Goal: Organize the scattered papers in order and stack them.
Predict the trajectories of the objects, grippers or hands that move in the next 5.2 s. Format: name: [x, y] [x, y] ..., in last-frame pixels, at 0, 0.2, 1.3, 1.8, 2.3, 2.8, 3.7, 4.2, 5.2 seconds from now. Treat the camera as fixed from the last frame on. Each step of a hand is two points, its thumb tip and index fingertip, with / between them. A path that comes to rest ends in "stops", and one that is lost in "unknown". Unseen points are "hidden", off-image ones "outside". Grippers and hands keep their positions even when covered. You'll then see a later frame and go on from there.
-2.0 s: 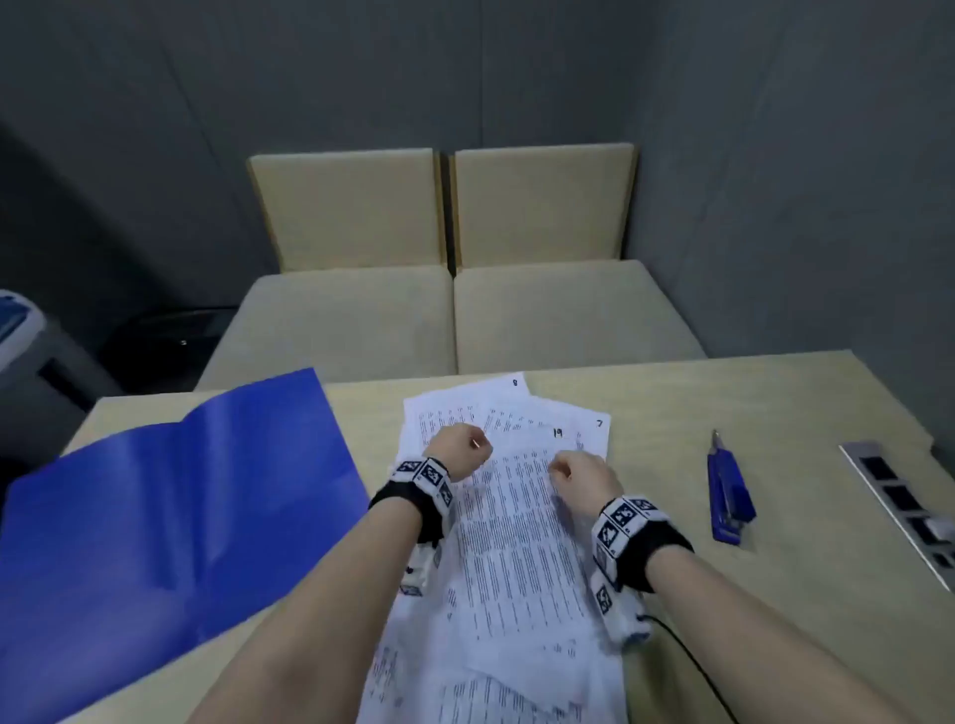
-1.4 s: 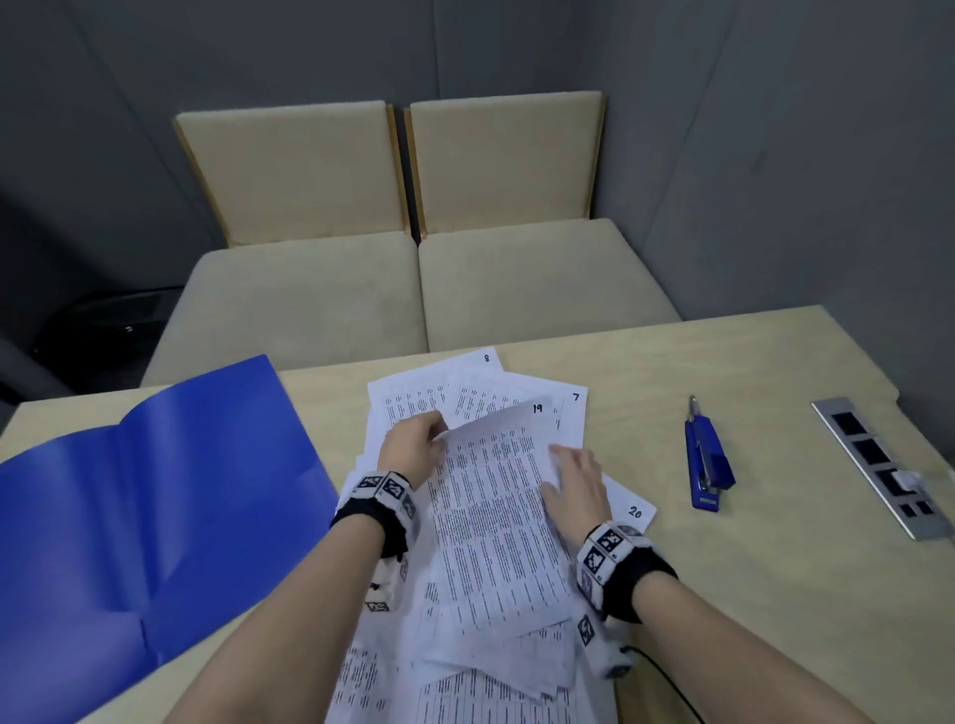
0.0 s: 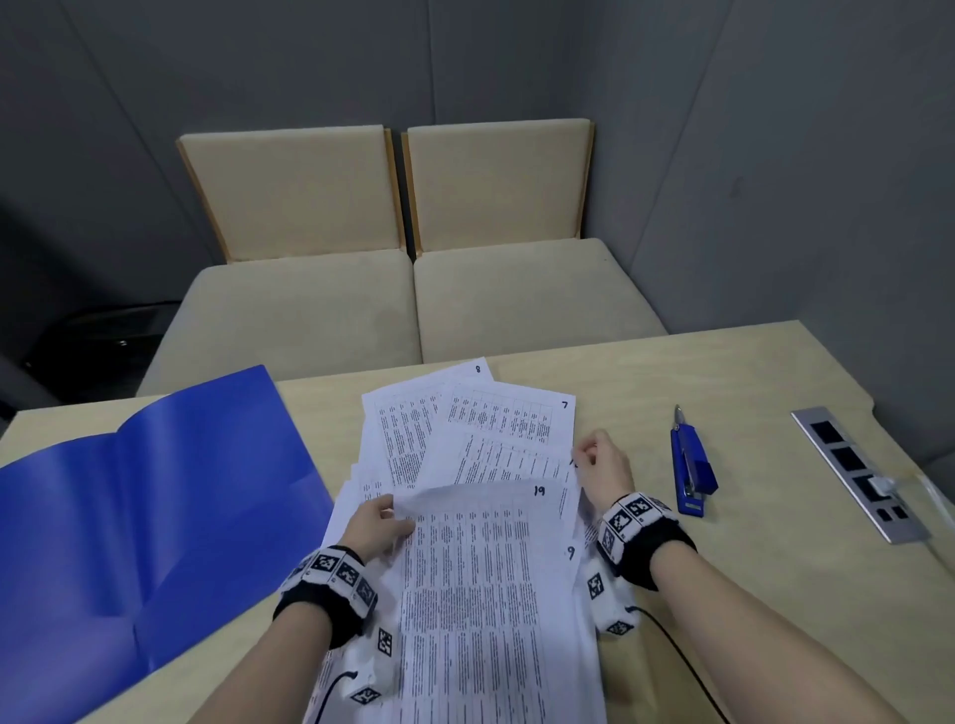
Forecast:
printed sheet numbered 19: [477, 605] [464, 598] [459, 473] [452, 470] [415, 457] [208, 501] [217, 500] stops
printed sheet numbered 18: [504, 461] [509, 458] [481, 593] [465, 594] [438, 569] [239, 629] [198, 618] stops
printed sheet numbered 9: [570, 555] [570, 555] [570, 555] [570, 555] [570, 555] [456, 608] [486, 604] [463, 575] [456, 475]
printed sheet numbered 7: [507, 418] [507, 418] [507, 418] [507, 418] [507, 418] [507, 418] [507, 418] [483, 412] [479, 539]
left hand: [408, 526]/[402, 526] [390, 521]/[394, 518] [382, 515]/[389, 514] [400, 533]/[378, 500] [356, 520]/[362, 501] [136, 561]/[86, 552] [450, 538]/[431, 497] [388, 511]/[401, 471] [370, 514]/[391, 499]
right hand: [579, 451]/[579, 451] [558, 481]/[558, 468] [543, 517]/[553, 507] [524, 509]/[538, 485] [491, 486]/[503, 480] [481, 517]/[477, 506] [573, 450]/[577, 439] [555, 426]/[554, 421] [555, 500]/[560, 487]

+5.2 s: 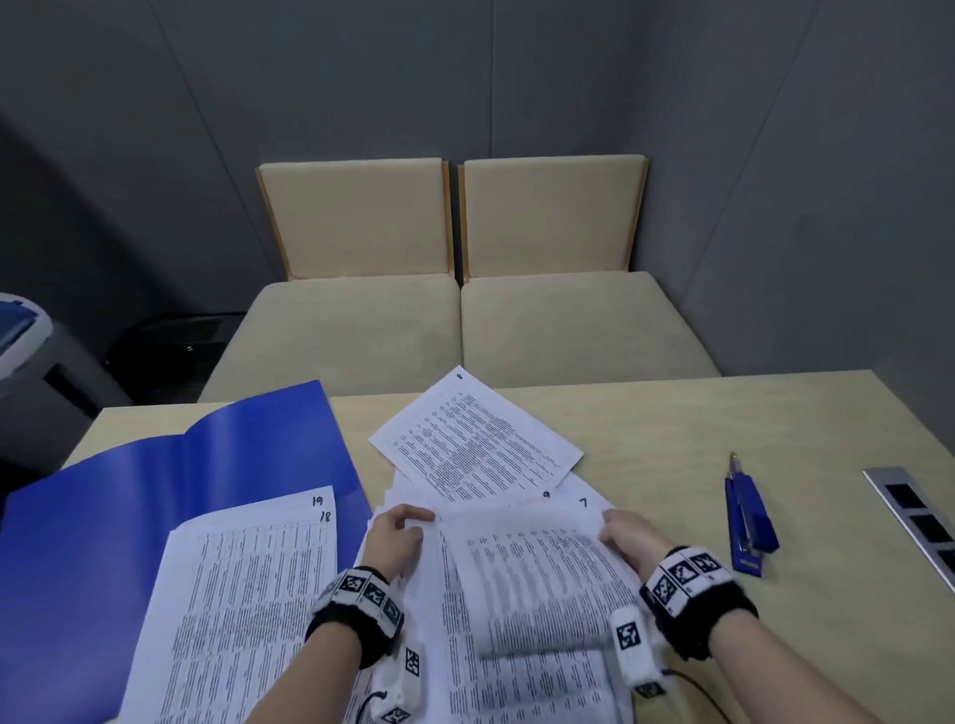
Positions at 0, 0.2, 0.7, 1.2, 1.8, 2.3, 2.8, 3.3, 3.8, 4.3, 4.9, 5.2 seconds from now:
printed sheet numbered 9: [500, 506] [451, 599] [478, 502] [484, 510] [493, 521] [468, 532] [468, 532] [468, 532] [484, 529] [483, 526] [483, 512] [479, 500]
printed sheet numbered 7: [537, 579] [539, 568] [490, 601] [491, 577] [498, 634] [506, 673] [497, 668] [485, 657] [482, 672] [483, 677] [480, 628] [476, 605]
printed sheet numbered 8: [472, 440] [472, 440] [472, 440] [467, 434] [567, 382] [565, 482] [502, 515] [493, 541] [491, 550] [491, 554] [483, 536] [479, 526]
printed sheet numbered 6: hidden hidden hidden hidden [473, 464] [473, 464] [473, 464] [473, 464] [473, 464] [473, 464] [489, 424] [486, 403]
left hand: [410, 536]/[432, 524] [405, 535]/[429, 521] [435, 548]/[430, 519] [433, 557]/[431, 521] [441, 551]/[435, 547] [448, 555]/[439, 548] [441, 558]/[435, 554] [431, 551]/[426, 547] [435, 556]/[425, 551] [420, 566]/[423, 540] [411, 572]/[410, 516] [416, 561]/[407, 505]
right hand: [599, 541]/[604, 528] [589, 559]/[600, 541] [565, 534]/[568, 530] [558, 463]/[564, 446] [655, 447]/[649, 436] [638, 556]/[630, 543] [574, 529]/[576, 540] [568, 619]/[577, 625] [560, 602]/[580, 608] [568, 606]/[579, 601] [558, 441]/[549, 427] [544, 429]/[542, 435]

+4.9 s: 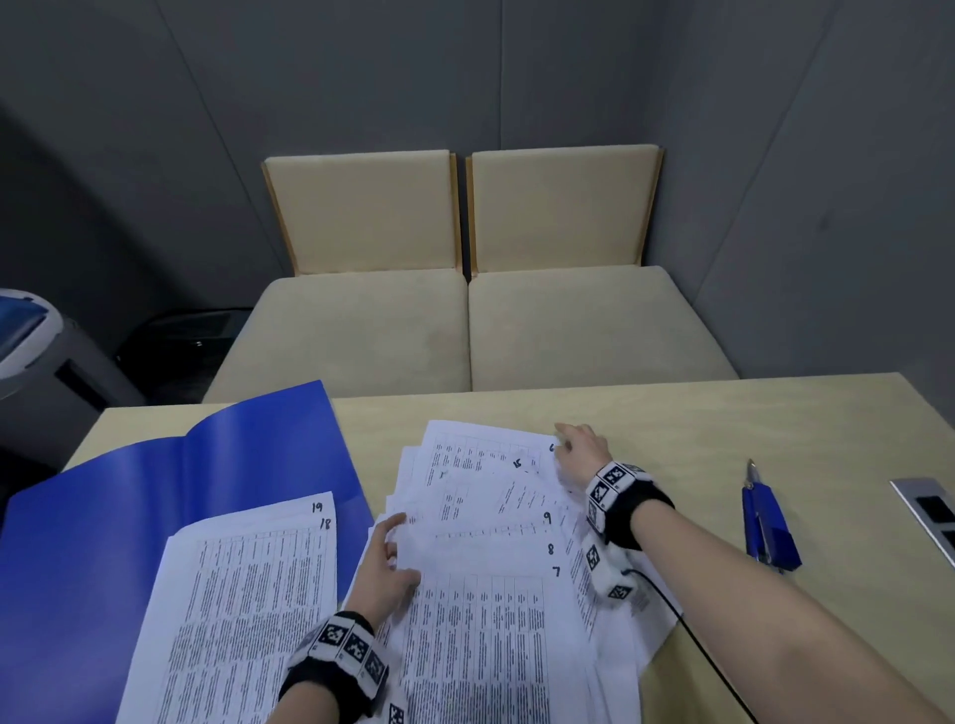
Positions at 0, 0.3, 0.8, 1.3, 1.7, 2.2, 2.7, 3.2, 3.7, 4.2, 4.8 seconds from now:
blue stapler: [767, 522] [767, 522] [767, 522] [767, 522] [767, 522] [767, 522] [763, 516] [669, 442] stops
printed sheet numbered 9: [485, 528] [480, 520] [472, 519] [468, 508] [470, 510] [473, 511] [501, 484] [576, 474] [729, 482] [770, 524] [761, 512]
printed sheet numbered 7: [480, 649] [476, 636] [470, 641] [459, 644] [472, 543] [477, 546] [507, 517] [579, 512] [734, 519] [787, 560] [781, 551]
printed sheet numbered 8: [485, 552] [480, 549] [473, 540] [453, 530] [473, 528] [479, 530] [505, 504] [581, 493] [733, 501] hidden hidden
printed sheet numbered 6: [489, 439] [485, 422] [598, 306] [584, 671] [489, 699] [488, 701] [518, 663] [590, 611] [756, 653] outside outside
left hand: [412, 583]/[412, 524] [416, 572]/[408, 513] [411, 568]/[392, 512] [401, 566]/[393, 527] [406, 567]/[400, 531] [414, 592]/[397, 532] [428, 564]/[412, 514] [496, 542]/[482, 498] [654, 538]/[650, 510] [557, 516]/[552, 488] [464, 538]/[443, 512]
right hand: [565, 447]/[557, 431] [551, 436]/[549, 441] [774, 266]/[788, 274] [589, 539]/[587, 547] [561, 580]/[567, 566] [552, 572]/[558, 561] [780, 534]/[796, 540] [677, 436]/[688, 439] [830, 563]/[819, 554] [912, 641]/[903, 627] [914, 638]/[923, 600]

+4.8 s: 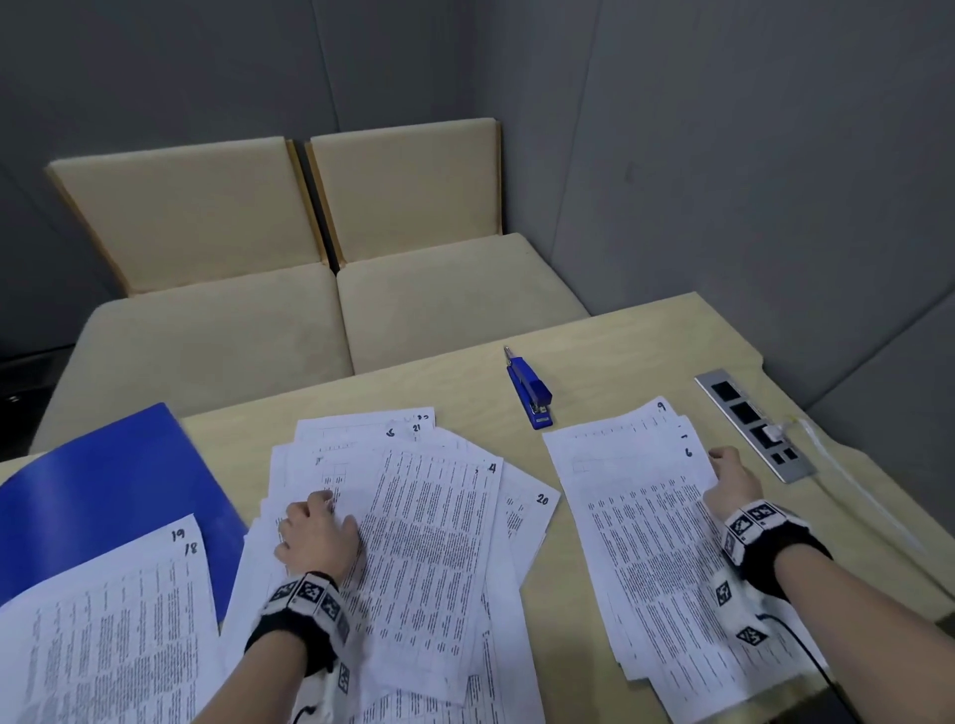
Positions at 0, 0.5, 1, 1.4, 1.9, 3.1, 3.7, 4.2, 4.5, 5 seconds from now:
printed sheet numbered 4: [421, 564] [421, 564] [420, 591] [460, 641] [457, 642] hidden [397, 565] stops
printed sheet numbered 1: hidden hidden [346, 493] [374, 528] [359, 530] [448, 606] [465, 642] [486, 663] [487, 661] [470, 610]
printed sheet numbered 2: hidden hidden hidden hidden hidden [344, 492] [343, 506] [181, 433] [379, 546] [359, 517]
left hand: [348, 520]/[324, 502] [369, 526]/[313, 511] [381, 562]/[370, 560] [340, 527]/[298, 512] [307, 525]/[293, 545] [348, 526]/[341, 560] [306, 542]/[273, 536] [101, 475]/[97, 492] [314, 531]/[304, 526] [345, 563]/[315, 562]
right hand: [713, 490]/[717, 461] [504, 510]/[504, 505] [486, 517]/[497, 510] [517, 543]/[538, 512] [520, 552]/[517, 536] [501, 526]/[500, 532] [507, 557]/[505, 554] [526, 560]/[516, 553] [515, 553]/[518, 543] [501, 527]/[510, 520]

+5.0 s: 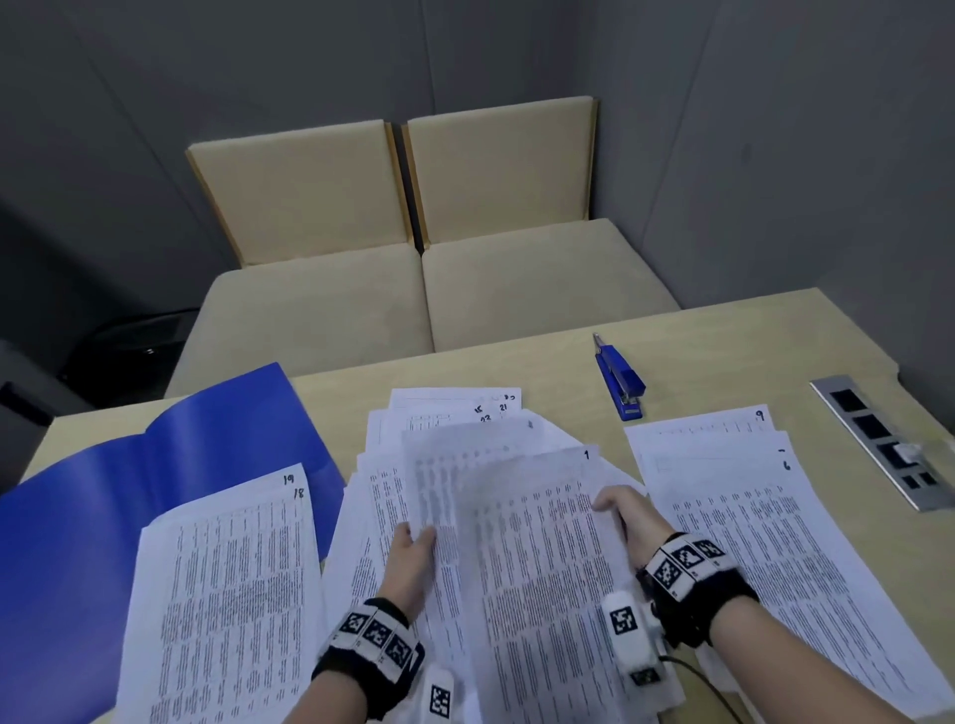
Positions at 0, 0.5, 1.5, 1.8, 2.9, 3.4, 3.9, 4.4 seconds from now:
printed sheet numbered 1: [549, 590] [540, 606] [552, 608] [554, 595] [543, 591] [546, 601] [536, 620] [538, 625]
printed sheet numbered 2: [445, 485] [482, 476] [506, 490] [502, 486] [505, 476] [500, 482] [489, 526] [481, 532]
printed sheet numbered 3: [455, 396] [455, 396] [455, 396] [455, 396] [469, 365] [472, 370] [469, 371] [382, 285]
left hand: [432, 526]/[402, 521] [461, 567]/[474, 550] [482, 584]/[495, 577] [437, 436]/[431, 448] [436, 360]/[423, 373] [431, 365]/[420, 375] [426, 368]/[420, 375] [315, 224]/[324, 221]
right hand: [588, 513]/[592, 508] [587, 523]/[588, 524] [604, 529]/[609, 531] [601, 523]/[609, 520] [571, 521]/[578, 527] [575, 524]/[577, 527] [568, 542]/[569, 547] [575, 546]/[569, 549]

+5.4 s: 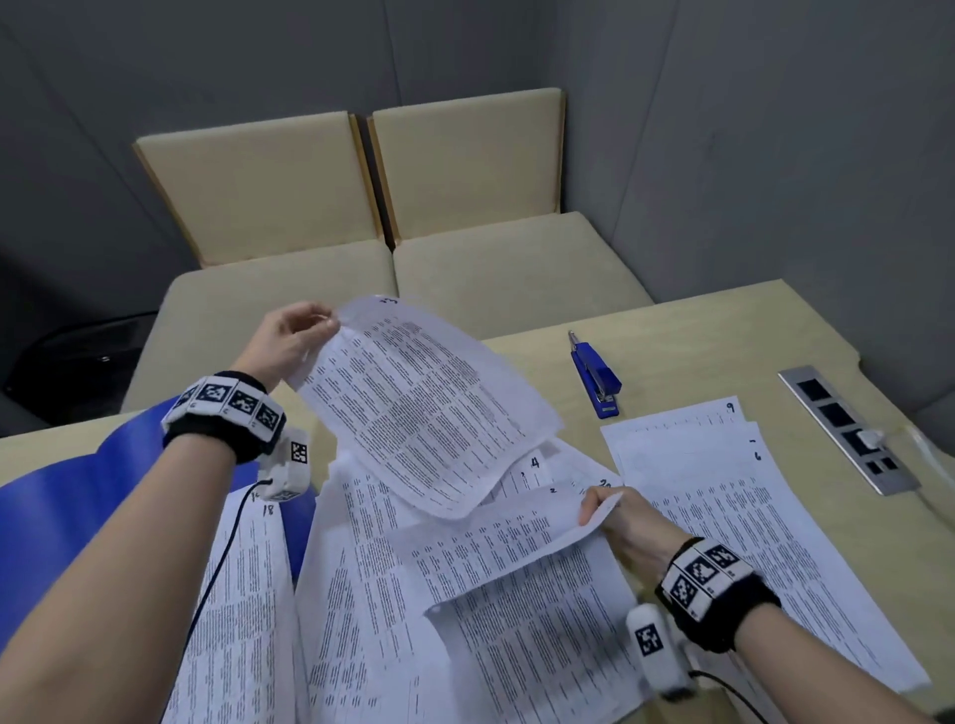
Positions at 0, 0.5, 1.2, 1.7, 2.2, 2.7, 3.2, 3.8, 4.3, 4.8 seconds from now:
printed sheet numbered 4: [522, 475] [522, 475] [522, 475] [522, 475] [498, 493] [501, 502] [508, 491] [629, 413] [766, 469] [744, 466]
printed sheet numbered 1: [537, 627] [548, 629] [526, 625] [539, 618] [542, 630] [540, 638] [538, 635] [633, 581] [800, 641] [783, 610]
printed sheet numbered 2: [485, 540] [479, 556] [488, 515] [504, 514] [520, 512] [511, 515] [528, 502] hidden hidden hidden
printed sheet numbered 3: [418, 403] [399, 423] [480, 471] [535, 494] [544, 478] hidden hidden hidden hidden hidden
left hand: [337, 323]/[339, 321] [343, 331]/[351, 334] [449, 482]/[450, 487] [480, 522]/[482, 527] [465, 512]/[450, 485] [476, 544]/[467, 535] [480, 539]/[475, 538] [490, 446]/[480, 467] [691, 552]/[687, 498] [665, 544]/[668, 491]
right hand: [587, 533]/[587, 523] [589, 535]/[583, 522] [581, 533]/[572, 517] [584, 537]/[598, 541] [592, 543]/[589, 543] [589, 553]/[588, 550] [584, 551]/[589, 543] [679, 515]/[660, 484] [856, 564]/[846, 562] [813, 528]/[831, 506]

